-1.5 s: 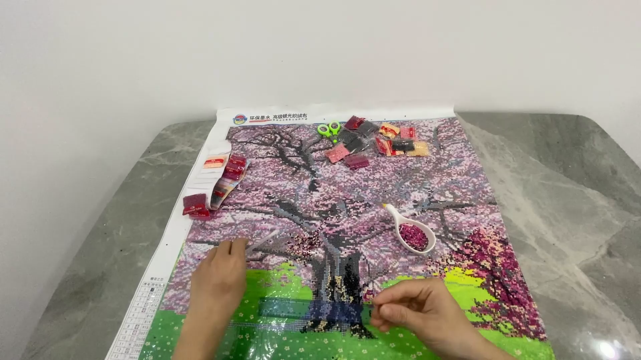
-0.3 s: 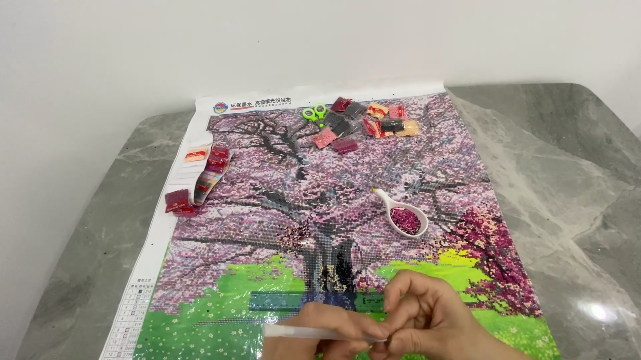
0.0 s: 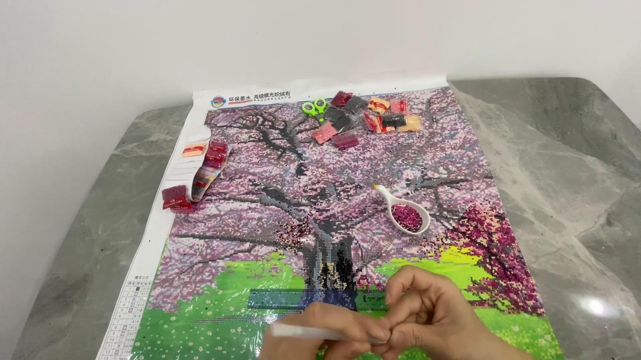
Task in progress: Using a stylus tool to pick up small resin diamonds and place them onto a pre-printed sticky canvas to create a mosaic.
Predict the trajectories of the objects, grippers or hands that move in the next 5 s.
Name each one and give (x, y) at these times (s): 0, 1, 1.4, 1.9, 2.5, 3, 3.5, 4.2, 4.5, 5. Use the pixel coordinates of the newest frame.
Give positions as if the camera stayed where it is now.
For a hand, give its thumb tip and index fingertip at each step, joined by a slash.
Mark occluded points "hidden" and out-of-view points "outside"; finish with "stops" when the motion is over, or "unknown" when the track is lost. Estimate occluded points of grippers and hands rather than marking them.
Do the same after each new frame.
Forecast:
white translucent stylus pen: (327, 335) (327, 233) (333, 240) (334, 237) (317, 232) (304, 248) (315, 251) (316, 252) (322, 253) (326, 259)
left hand: (369, 347)/(370, 342) (338, 236)/(340, 233) (346, 240)/(349, 237) (346, 238)/(349, 235) (333, 238)/(329, 237) (321, 249)/(324, 241) (330, 252)/(335, 246) (331, 254)/(334, 247) (334, 257)/(337, 248) (338, 260)/(340, 250)
right hand: (391, 338)/(389, 304) (352, 319)/(347, 318) (355, 311)/(351, 320) (351, 311)/(351, 319) (352, 310)/(347, 315) (350, 313)/(345, 318) (345, 305)/(338, 312) (348, 300)/(342, 311) (346, 302)/(340, 313) (348, 305)/(341, 315)

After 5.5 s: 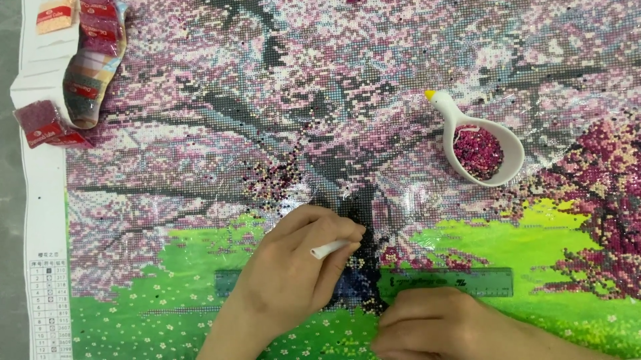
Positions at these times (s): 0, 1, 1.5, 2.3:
white translucent stylus pen: (334, 246) (293, 228) (300, 222) (278, 238)
left hand: (355, 247)/(360, 232) (329, 228)/(335, 216) (331, 229)/(340, 215) (323, 251)/(327, 230)
right hand: outside/(366, 355) (414, 252)/(363, 235) (410, 263)/(365, 233) (409, 269)/(366, 239)

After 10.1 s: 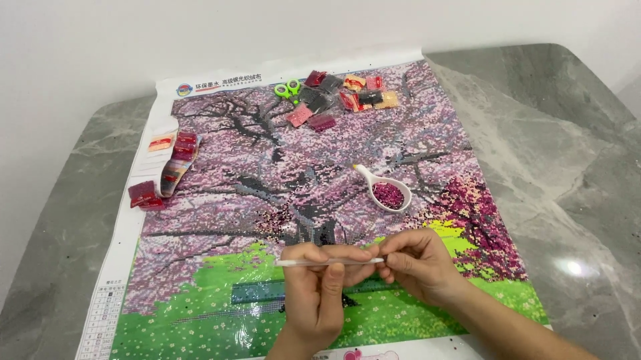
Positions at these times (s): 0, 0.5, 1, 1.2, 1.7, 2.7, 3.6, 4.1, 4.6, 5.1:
white translucent stylus pen: (330, 262) (337, 265) outside outside outside outside (307, 332) (252, 220) (290, 223) (297, 234)
left hand: (338, 265)/(327, 261) (346, 268)/(336, 264) (349, 358)/(354, 356) outside/(355, 353) (346, 359)/(355, 353) outside/(352, 354) (326, 344)/(309, 325) (282, 232)/(268, 216) (307, 227)/(308, 222) (310, 236)/(311, 228)
right hand: (389, 261)/(380, 253) (386, 250)/(378, 243) (392, 217)/(387, 207) (387, 220)/(378, 209) (381, 224)/(374, 209) (379, 228)/(371, 216) (378, 229)/(368, 220) (350, 288)/(344, 277) (357, 264)/(362, 256) (373, 246)/(375, 248)

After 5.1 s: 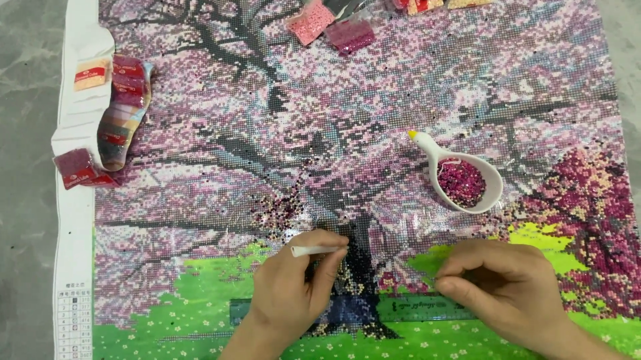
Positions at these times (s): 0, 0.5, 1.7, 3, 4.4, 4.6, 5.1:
white translucent stylus pen: (317, 250) (305, 240) (312, 247) (311, 247) outside outside (412, 358)
left hand: (339, 254)/(340, 240) (334, 249)/(335, 239) (339, 252)/(336, 240) (337, 253)/(336, 241) outside outside outside/(426, 355)
right hand: (441, 282)/(441, 280) (439, 283)/(440, 281) (435, 287)/(438, 283) (435, 286)/(437, 285) outside outside (490, 303)/(491, 287)

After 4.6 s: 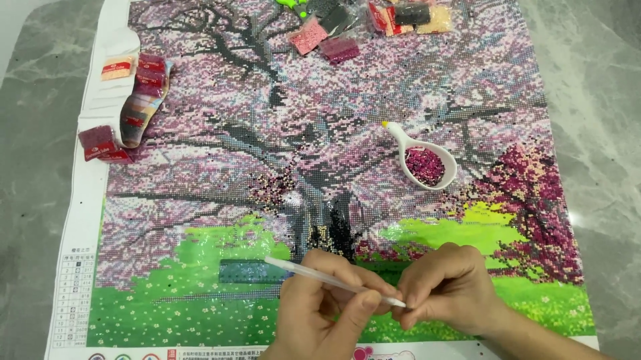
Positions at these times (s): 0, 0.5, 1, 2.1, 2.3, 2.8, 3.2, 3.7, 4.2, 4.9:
white translucent stylus pen: (335, 282) (376, 291) (377, 289) (356, 271) (345, 270) (292, 236) (297, 226) (292, 225) (288, 225) (298, 223)
left hand: (375, 290)/(360, 284) (392, 296)/(388, 290) (393, 289)/(389, 283) (385, 289)/(370, 279) (372, 287)/(358, 275) (318, 240)/(315, 233) (317, 229)/(315, 223) (318, 227)/(313, 219) (316, 224)/(311, 219) (323, 221)/(320, 212)
right hand: (406, 324)/(409, 305) (437, 245)/(438, 233) (434, 239)/(426, 233) (420, 250)/(418, 246) (404, 269)/(404, 262) (395, 277)/(392, 271) (394, 279)/(392, 271) (391, 271)/(390, 263) (394, 271)/(387, 256) (395, 270)/(386, 256)

